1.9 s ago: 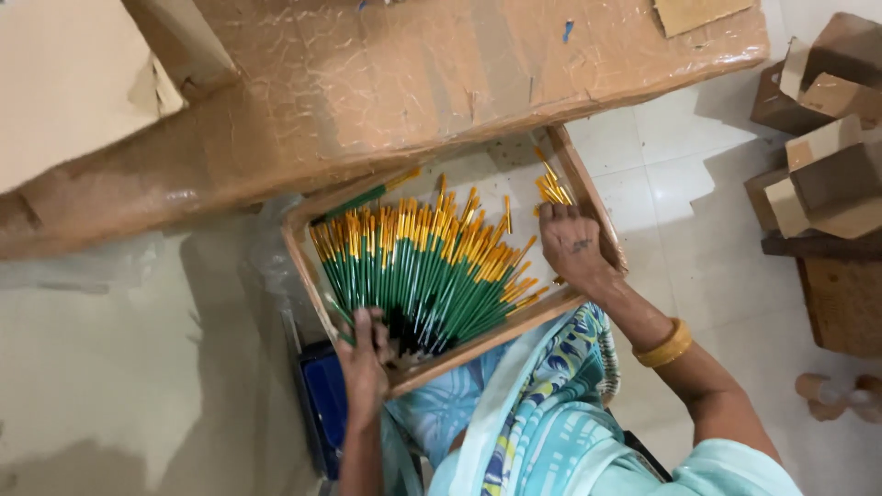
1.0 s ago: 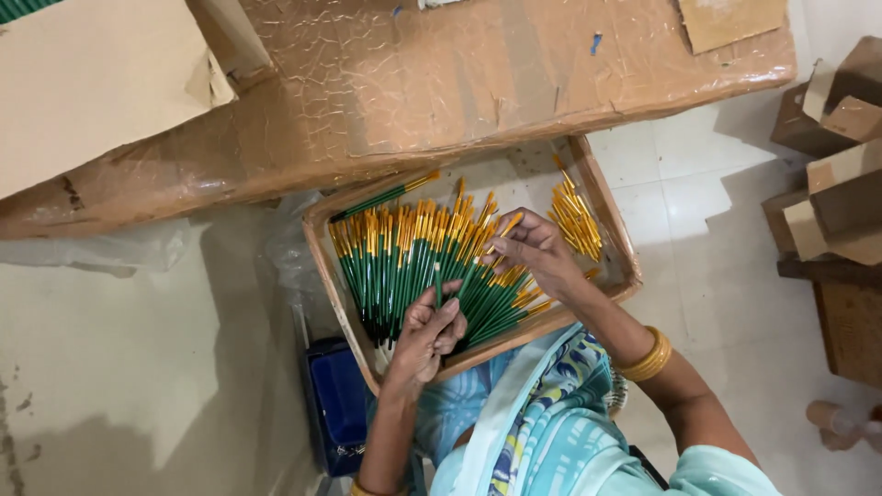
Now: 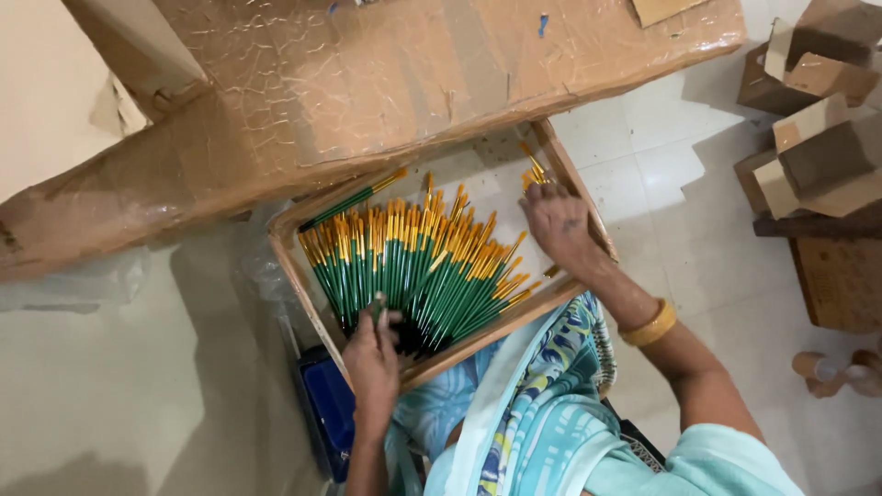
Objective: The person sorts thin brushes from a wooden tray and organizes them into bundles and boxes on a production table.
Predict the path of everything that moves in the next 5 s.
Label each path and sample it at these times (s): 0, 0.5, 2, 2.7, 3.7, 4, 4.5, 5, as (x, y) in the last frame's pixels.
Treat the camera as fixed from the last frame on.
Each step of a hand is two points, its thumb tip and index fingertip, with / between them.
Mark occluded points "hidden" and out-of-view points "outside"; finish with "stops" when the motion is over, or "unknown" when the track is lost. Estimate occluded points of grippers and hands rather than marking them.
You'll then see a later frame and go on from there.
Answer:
green paintbrush with gold tip: (432, 274) (404, 271) hidden hidden hidden hidden hidden hidden
single green brush handle: (376, 316) (417, 302) hidden hidden hidden hidden hidden hidden
left hand: (388, 317)/(385, 297) (415, 320)/(411, 294) (487, 323)/(495, 288) outside outside outside outside outside
right hand: (529, 213)/(534, 204) (517, 193)/(525, 186) (554, 237)/(540, 219) (518, 262)/(519, 253) outside outside outside outside

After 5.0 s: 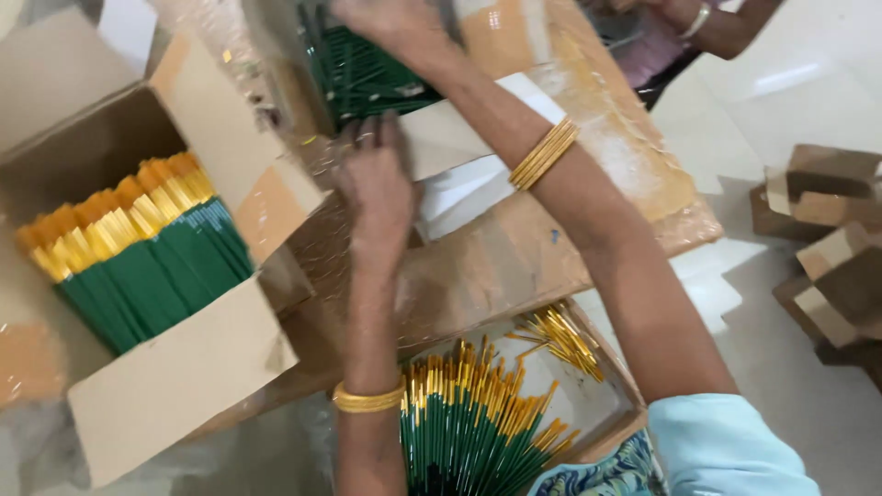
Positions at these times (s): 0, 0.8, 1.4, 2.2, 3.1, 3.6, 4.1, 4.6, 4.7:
cardboard box of green handles: (393, 69) (363, 27) (401, 109) hidden hidden hidden hidden hidden hidden
large bundle of green brush handles: (369, 48) (480, 274) (499, 282) (494, 441) (504, 447) (505, 443) (501, 444) stops
small bunch of green brush handles: hidden hidden hidden hidden hidden (535, 413) (535, 420) (557, 474) (559, 476)
left hand: (415, 180)/(386, 111) (319, 156)/(318, 102) (514, 367)/(482, 321) (505, 429)/(499, 418) (523, 452)/(518, 436) (529, 452)/(521, 428) (526, 450)/(514, 424) (517, 443)/(507, 424) (515, 444)/(506, 425)
right hand: (345, 17)/(350, 12) (488, 301)/(495, 254) (507, 336)/(496, 303) (539, 476)/(540, 468) (550, 482)/(535, 482) (526, 432)/(522, 420) (530, 411)/(532, 416) (550, 467)/(518, 464) (549, 466)/(519, 463)

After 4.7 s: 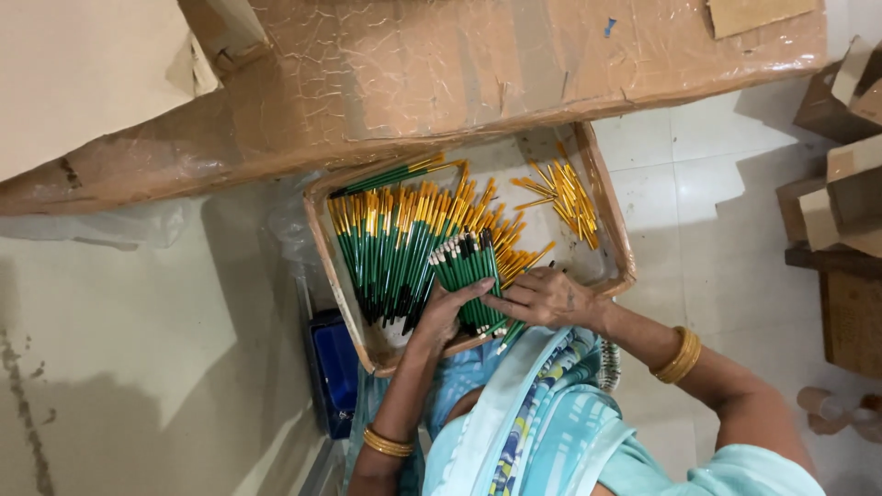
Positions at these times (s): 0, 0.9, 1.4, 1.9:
small bunch of green brush handles: (522, 316) (513, 261) (522, 296) (527, 267)
right hand: (515, 306)/(485, 295) (495, 262)/(495, 270) (520, 333)/(483, 291) (500, 267)/(506, 263)

